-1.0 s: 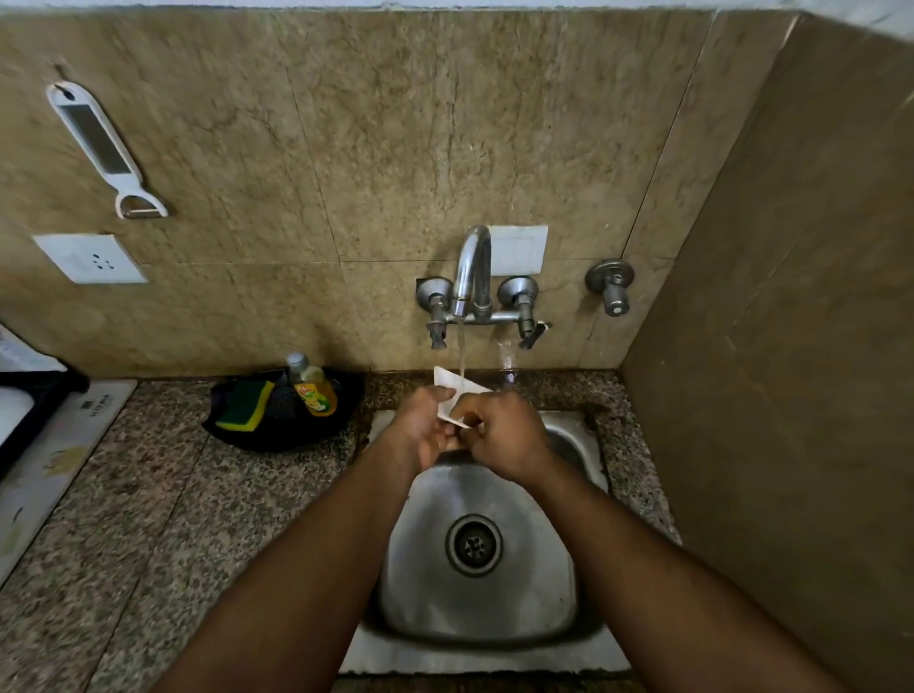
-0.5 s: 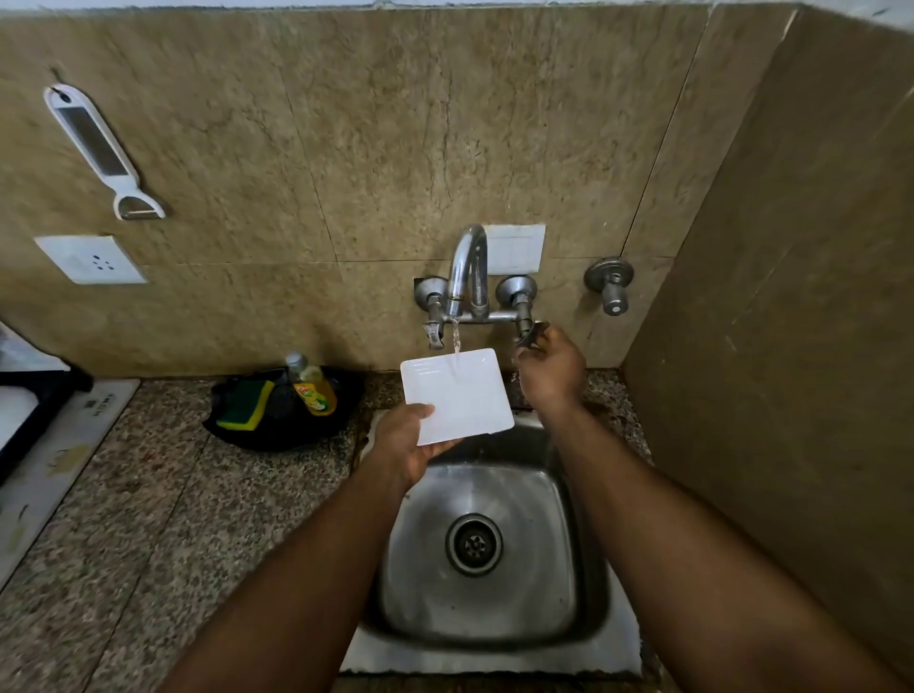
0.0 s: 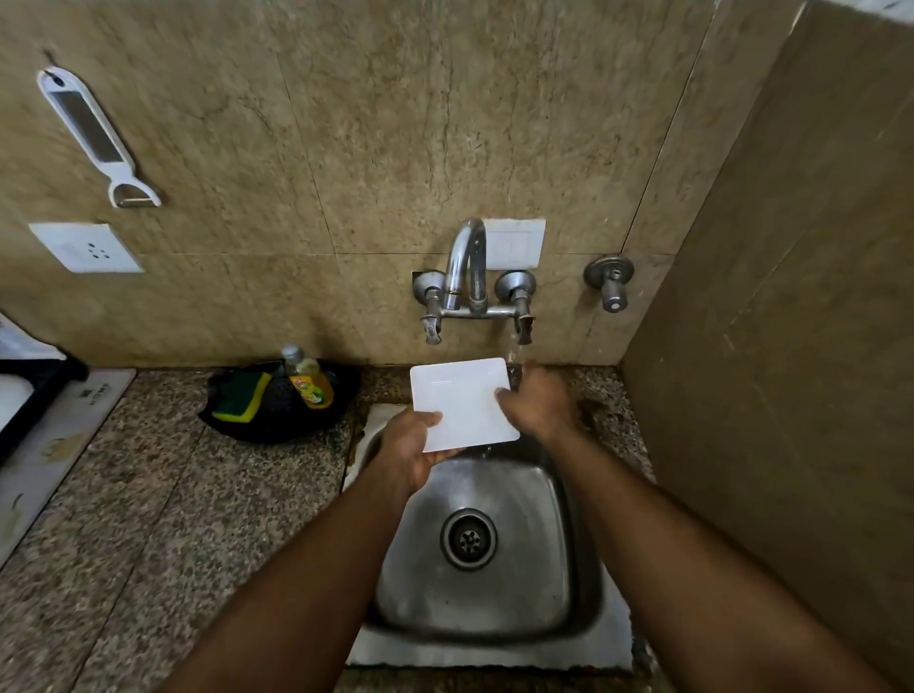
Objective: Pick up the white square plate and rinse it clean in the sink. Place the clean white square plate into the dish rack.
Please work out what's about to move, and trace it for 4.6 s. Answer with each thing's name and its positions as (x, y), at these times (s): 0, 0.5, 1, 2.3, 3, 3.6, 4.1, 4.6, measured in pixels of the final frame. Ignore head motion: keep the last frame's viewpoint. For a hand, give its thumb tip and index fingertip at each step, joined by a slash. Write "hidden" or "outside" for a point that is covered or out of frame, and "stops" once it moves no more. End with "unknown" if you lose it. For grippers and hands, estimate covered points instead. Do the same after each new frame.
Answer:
white square plate: (464, 404) (466, 414) (455, 411) (426, 448) outside outside outside outside
left hand: (444, 421)/(443, 406) (449, 433)/(441, 422) (418, 429)/(413, 423) (388, 471)/(379, 467) outside outside outside outside
right hand: (503, 390)/(515, 384) (505, 396)/(501, 384) (492, 392)/(482, 381) (468, 420)/(459, 417) (47, 397)/(23, 400) outside outside outside

